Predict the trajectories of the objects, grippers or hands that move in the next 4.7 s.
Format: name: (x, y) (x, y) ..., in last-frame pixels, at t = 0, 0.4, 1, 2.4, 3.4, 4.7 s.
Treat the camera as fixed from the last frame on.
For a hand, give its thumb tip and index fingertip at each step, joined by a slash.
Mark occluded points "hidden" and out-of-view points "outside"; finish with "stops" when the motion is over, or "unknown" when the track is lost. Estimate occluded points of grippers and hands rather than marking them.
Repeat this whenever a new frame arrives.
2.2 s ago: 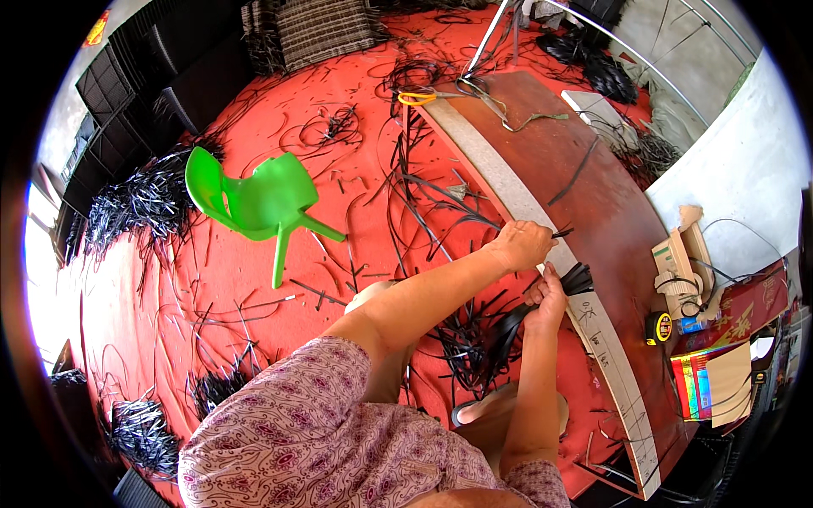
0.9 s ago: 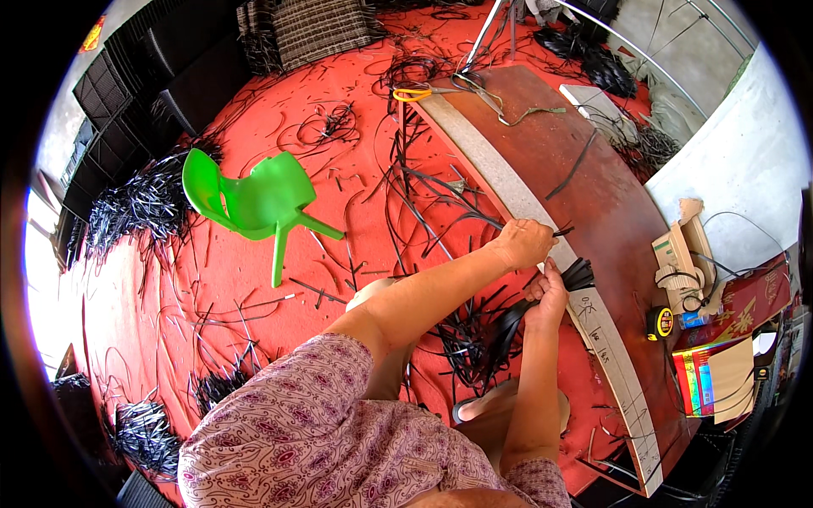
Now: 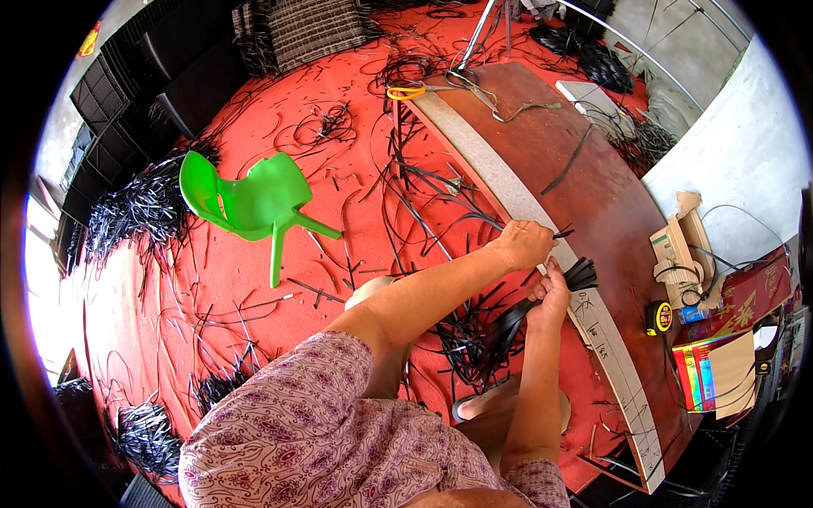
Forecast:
thin bunch of long black plastic strips: (485, 218) (485, 219) (484, 219) (483, 220) (483, 221) (476, 198)
left hand: (554, 247)/(539, 244) (555, 244)/(538, 242) (554, 244)/(538, 241) (554, 244)/(537, 242) (553, 243)/(536, 242) (552, 205)/(541, 205)

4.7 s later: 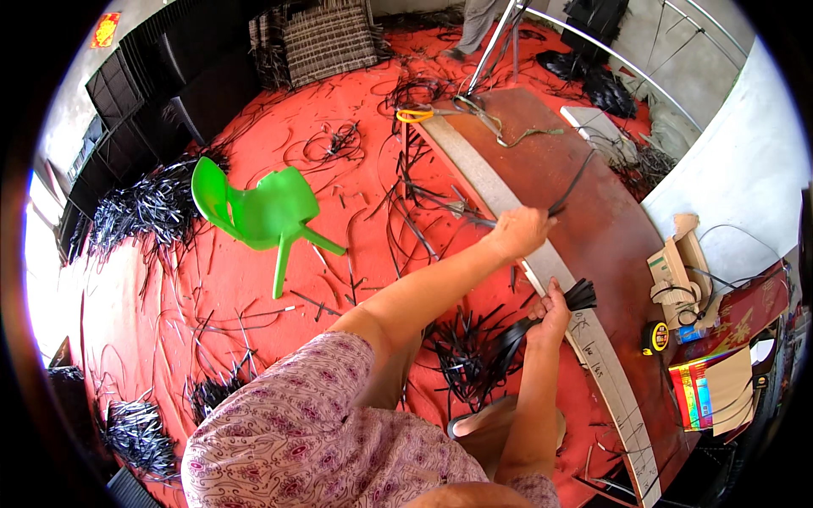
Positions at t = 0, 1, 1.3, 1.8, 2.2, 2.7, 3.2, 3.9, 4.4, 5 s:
thick bundle of black plastic strips: (517, 333) (526, 341) (521, 337) (512, 332) (510, 334) (506, 336) (504, 342) (507, 344) (513, 343) (545, 357)
thin bunch of long black plastic strips: (476, 218) (489, 253) (485, 252) (427, 219) (394, 195) (354, 178) (371, 152) (421, 65) (463, 166) (500, 282)
left hand: (550, 225)/(539, 226) (564, 248)/(550, 257) (565, 245)/(550, 257) (507, 188)/(499, 204) (454, 148)/(457, 166) (357, 63)/(360, 74) (349, 50)/(346, 53) (429, 69)/(425, 78) (520, 168)/(511, 191) (592, 307)/(583, 279)
right hand: (554, 283)/(552, 280) (570, 292)/(568, 289) (561, 289)/(558, 285) (548, 281)/(547, 277) (549, 283)/(548, 280) (543, 283)/(541, 280) (539, 291)/(537, 289) (543, 291)/(540, 289) (550, 287)/(548, 289) (573, 308)/(569, 315)

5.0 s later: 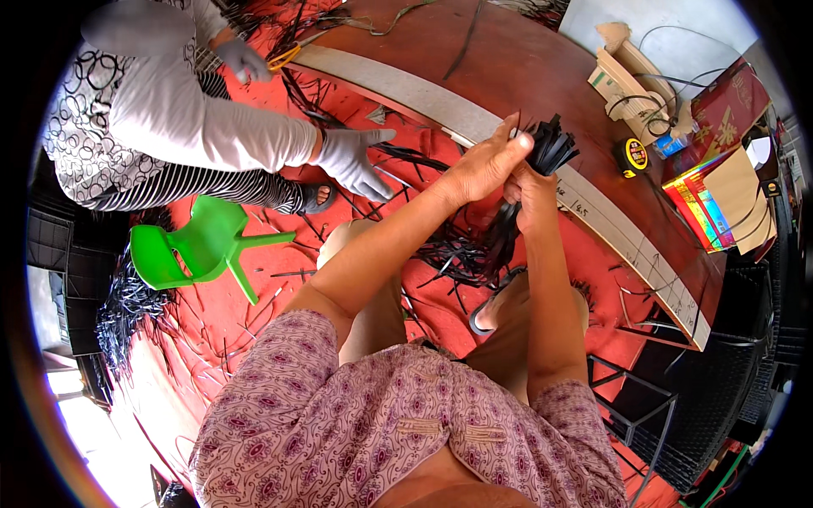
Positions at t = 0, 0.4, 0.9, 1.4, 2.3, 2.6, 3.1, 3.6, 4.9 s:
thick bundle of black plastic strips: (508, 216) (514, 219) (516, 210) (490, 211) (476, 182) (499, 175) (485, 126) (463, 134) (497, 176)
thin bunch of long black plastic strips: (417, 157) (452, 160) (407, 142) (377, 140) (370, 119) (338, 110) hidden hidden hidden
left hand: (527, 139)/(513, 118) (548, 151)/(523, 119) (529, 161)/(517, 162) (511, 159)/(506, 156) (480, 195)/(485, 109) (499, 177)/(495, 123) (375, 86)/(379, 69) (338, 79)/(341, 70) (379, 133)/(382, 117)
right hand: (512, 151)/(513, 161) (532, 153)/(531, 164) (551, 147)/(549, 157) (514, 133)/(512, 146) (537, 123)/(518, 144) (586, 130)/(556, 155) (751, 241)/(721, 264) (701, 239)/(682, 262) (683, 242)/(666, 255)

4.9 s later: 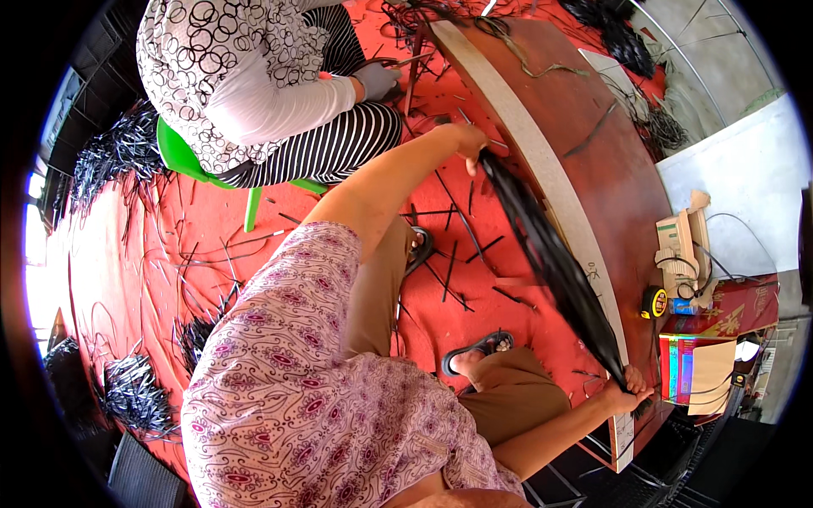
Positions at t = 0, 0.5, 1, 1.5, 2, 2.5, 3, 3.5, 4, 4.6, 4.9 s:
thick bundle of black plastic strips: (559, 267) (555, 363) (562, 328) (565, 367) (575, 391) (586, 390) (578, 385) (602, 388) (613, 271) (561, 228) (561, 234)
thin bunch of long black plastic strips: hidden (474, 36) (531, 92) (496, 184) (515, 234) (520, 226) (521, 237) (515, 199) hidden hidden hidden
left hand: (479, 161)/(488, 148) (441, 53)/(432, 10) (521, 102)/(511, 97) (551, 291)/(551, 283) (572, 324)/(573, 318) (577, 312)/(582, 303) (566, 341)/(572, 329) (603, 348)/(625, 322) (512, 111)/(529, 97) (475, 70)/(483, 62) (478, 73)/(485, 66)
right hand: (656, 390)/(640, 393) (649, 355)/(629, 362) (600, 300)/(596, 298) (595, 318)/(609, 306) (618, 347)/(623, 352) (618, 354)/(632, 341) (634, 353)/(625, 352) (702, 391)/(670, 382) (726, 463)/(705, 461) (692, 452)/(668, 458) (684, 448)/(661, 453)

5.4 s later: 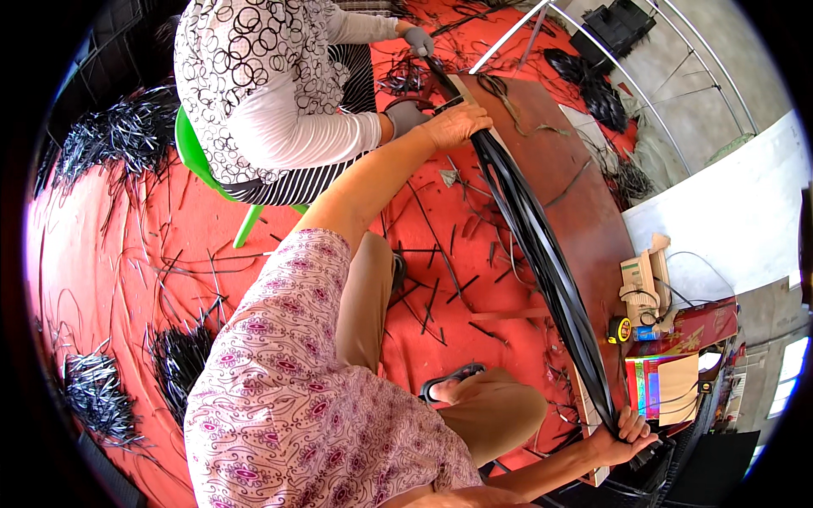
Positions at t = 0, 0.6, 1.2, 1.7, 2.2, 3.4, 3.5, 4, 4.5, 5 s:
thick bundle of black plastic strips: (549, 267) (555, 301) (547, 421) (521, 415) (460, 420) (529, 394) stops
small bundle of black plastic strips: hidden hidden hidden hidden hidden (528, 217) (523, 212) (518, 211) (510, 204) (501, 215)
left hand: (479, 137)/(487, 129) (487, 172)/(493, 165) (469, 258)/(493, 236) (463, 233)/(463, 220) (472, 252)/(473, 250) (543, 255)/(552, 247) (542, 253)/(548, 245) (539, 259)/(542, 252) (537, 284)/(544, 274) (526, 285)/(538, 280)

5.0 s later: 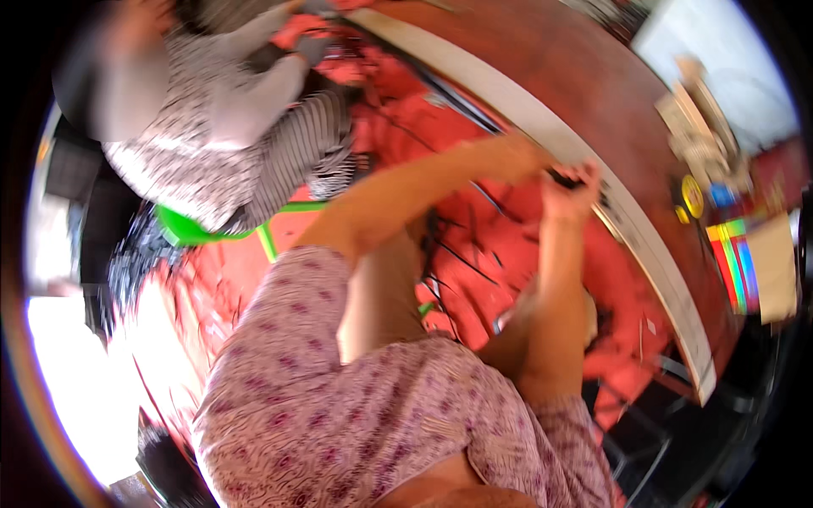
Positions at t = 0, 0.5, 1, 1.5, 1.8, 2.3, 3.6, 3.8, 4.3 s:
small bundle of black plastic strips: (470, 112) (479, 106) (509, 212) (502, 219) (494, 220) (524, 244) (545, 235) (539, 226) (474, 268)
left hand: (540, 179)/(553, 168) (553, 178)/(559, 167) (512, 117)/(502, 89) (397, 33)/(401, 26) (466, 92)/(464, 87) (581, 208)/(578, 199) (623, 185)/(606, 182) (622, 189)/(611, 170) (426, 66)/(417, 24)
right hand: (593, 164)/(588, 173) (607, 188)/(591, 187) (604, 159)/(594, 194) (529, 152)/(525, 193) (552, 163)/(538, 182) (581, 203)/(576, 208) (584, 186)/(590, 182) (574, 191)/(569, 186) (456, 265)/(459, 280)

